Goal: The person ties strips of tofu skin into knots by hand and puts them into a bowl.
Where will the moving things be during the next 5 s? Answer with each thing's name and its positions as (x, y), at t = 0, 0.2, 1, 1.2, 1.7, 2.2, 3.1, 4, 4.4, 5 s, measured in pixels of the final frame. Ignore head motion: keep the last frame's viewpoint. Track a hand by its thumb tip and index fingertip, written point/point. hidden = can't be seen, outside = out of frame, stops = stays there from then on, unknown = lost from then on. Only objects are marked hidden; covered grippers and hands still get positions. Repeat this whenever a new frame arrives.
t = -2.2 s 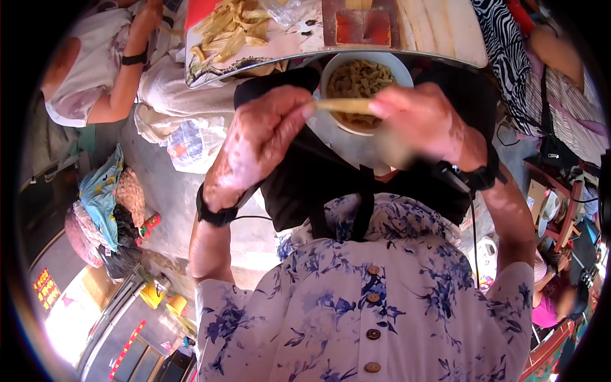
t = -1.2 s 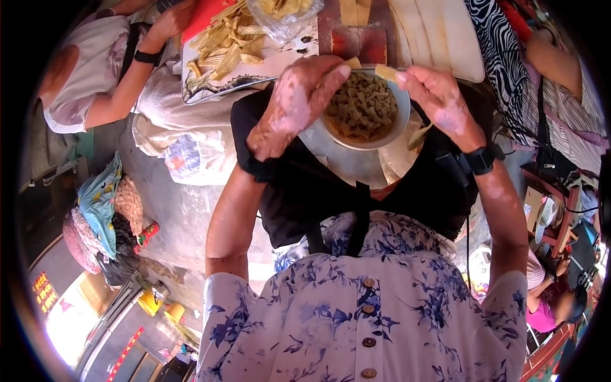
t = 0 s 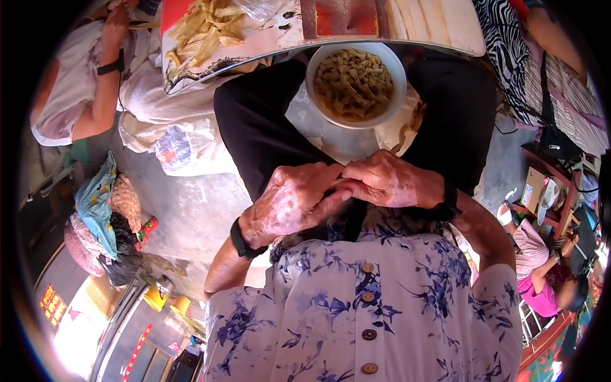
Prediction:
long tofu skin strip: (334, 187) (331, 193) (172, 163) (275, 121) (333, 125) (326, 137) (317, 158) (336, 157) (338, 170) (347, 156)
left hand: (339, 186)/(342, 165) (317, 207)/(314, 199) (130, 199)/(148, 188) (285, 147)/(288, 119) (339, 158)/(340, 143) (305, 145)/(300, 122) (307, 168)/(316, 153) (327, 165)/(334, 160) (317, 177)/(322, 177) (345, 174)/(341, 132)
right hand: (344, 185)/(356, 178) (340, 197)/(356, 188) (220, 183)/(230, 174) (287, 145)/(299, 144) (341, 129)/(332, 144) (331, 133)/(327, 142) (327, 163)/(323, 162) (348, 155)/(344, 136) (359, 178)/(358, 148) (364, 161)/(366, 151)

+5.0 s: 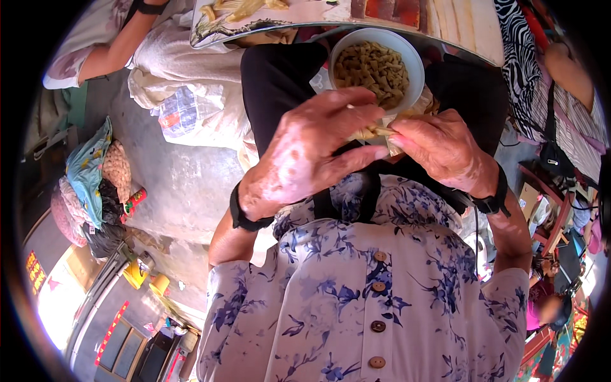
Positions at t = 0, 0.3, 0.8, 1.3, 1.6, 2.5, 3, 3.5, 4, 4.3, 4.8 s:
long tofu skin strip: (380, 131) (386, 164) (387, 200) (391, 25) (398, 1) (402, 104) (352, 109) (363, 139) (254, 139) (294, 68) (354, 86)
left hand: (375, 149)/(378, 106) (364, 171)/(381, 155) (364, 203)/(354, 197) (365, 21)/(361, 24) outside/(372, 1) (392, 103)/(398, 80) (318, 101)/(328, 95) (362, 147)/(360, 133) (193, 144)/(212, 157) (274, 90)/(300, 82) (354, 113)/(360, 104)
right hand: (395, 139)/(400, 128) (398, 168)/(417, 164) (400, 199)/(422, 195) (414, 30)/(420, 39) (419, 4)/(424, 14) (406, 108)/(414, 117) (372, 123)/(383, 122) (368, 142)/(378, 140) (310, 140)/(322, 129) (318, 88)/(315, 79) (354, 119)/(349, 105)

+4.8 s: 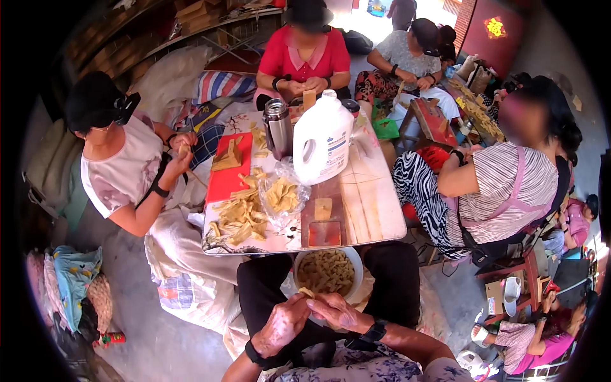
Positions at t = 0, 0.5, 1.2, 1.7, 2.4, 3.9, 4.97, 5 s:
long tofu skin strip: (306, 292) (318, 291) (319, 299) (316, 303) (319, 315) (322, 317) (325, 229) (325, 229)
left hand: (308, 308)/(311, 303) (305, 309)/(302, 303) (313, 309)/(318, 296) (312, 305)/(319, 298) (313, 317)/(323, 321) (313, 328)/(313, 303) (310, 231)/(309, 233) (310, 230)/(309, 232)
right hand: (310, 311)/(306, 303) (323, 294)/(325, 307) (319, 304)/(319, 304) (320, 306)/(321, 309) (323, 312)/(315, 306) (342, 315)/(338, 309) (336, 230)/(340, 234) (336, 229)/(341, 233)

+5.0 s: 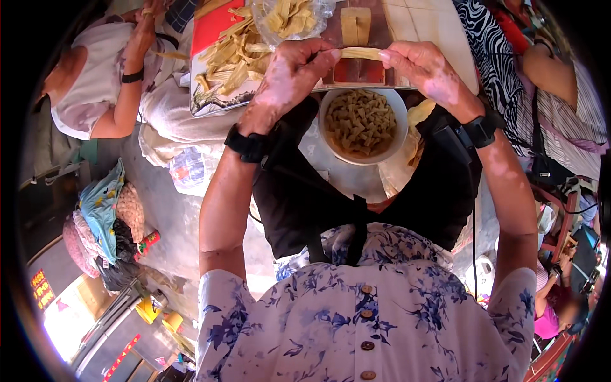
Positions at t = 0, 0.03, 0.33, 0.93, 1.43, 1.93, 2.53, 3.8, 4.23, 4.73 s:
long tofu skin strip: (363, 53) (363, 54) (378, 59) (381, 161) (329, 180) (352, 201) (166, 269) (327, 160) (320, 170) (317, 171)
left hand: (338, 54)/(336, 59) (338, 53)/(337, 58) (335, 48)/(331, 54) (371, 165)/(376, 148) (295, 178)/(301, 173) (338, 208)/(334, 197) (110, 277)/(128, 278) (308, 186)/(303, 172) (303, 174)/(306, 150) (310, 183)/(317, 169)
right hand: (381, 55)/(387, 64) (382, 54)/(388, 63) (390, 60)/(393, 64) (385, 165)/(392, 168) (356, 184)/(364, 184) (354, 202)/(366, 199) (228, 266)/(239, 251) (335, 157)/(332, 172) (325, 180)/(325, 180) (324, 180)/(331, 182)

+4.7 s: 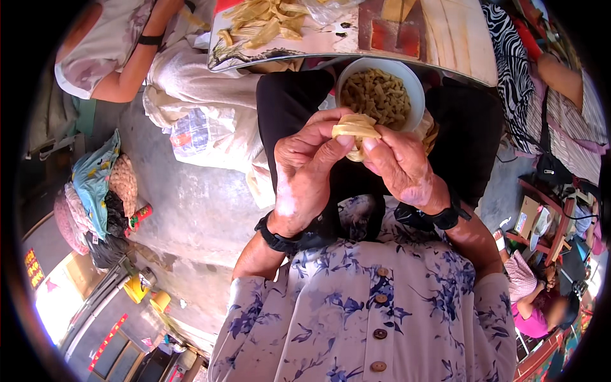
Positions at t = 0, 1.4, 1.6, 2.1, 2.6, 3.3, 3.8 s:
long tofu skin strip: (356, 129) (380, 159) (381, 156) (404, 169) (388, 119) (400, 24) (411, 81)
left hand: (350, 139)/(358, 125) (360, 170)/(358, 175) (366, 172)/(365, 152) (393, 175)/(392, 161) (362, 117)/(357, 122) (383, 14)/(376, 24) (384, 68)/(373, 52)
right hand: (363, 139)/(367, 144) (411, 167)/(413, 150) (412, 161)/(411, 146) (417, 171)/(418, 159) (412, 126)/(417, 122) (416, 28)/(419, 35) (423, 85)/(426, 90)

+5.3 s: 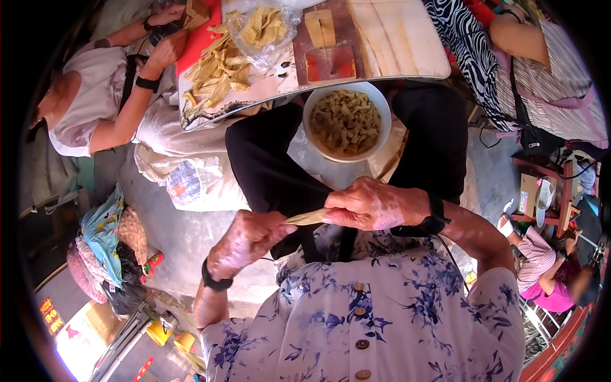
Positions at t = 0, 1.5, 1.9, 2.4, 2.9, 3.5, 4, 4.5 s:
long tofu skin strip: (307, 218) (318, 161) (314, 173) (313, 171) (310, 182) (330, 172) (326, 188) (341, 179)
left hand: (288, 227)/(283, 227) (298, 181)/(291, 164) (302, 172)/(301, 153) (313, 179)/(319, 165) (298, 185)/(314, 183) (324, 179)/(330, 178) (301, 200)/(306, 203) (339, 195)/(336, 154)
right hand: (329, 220)/(342, 212) (325, 157)/(313, 164) (318, 183)/(321, 186) (320, 183)/(314, 177) (321, 188)/(312, 178) (343, 175)/(341, 158) (363, 186)/(357, 170) (355, 182)/(358, 175)

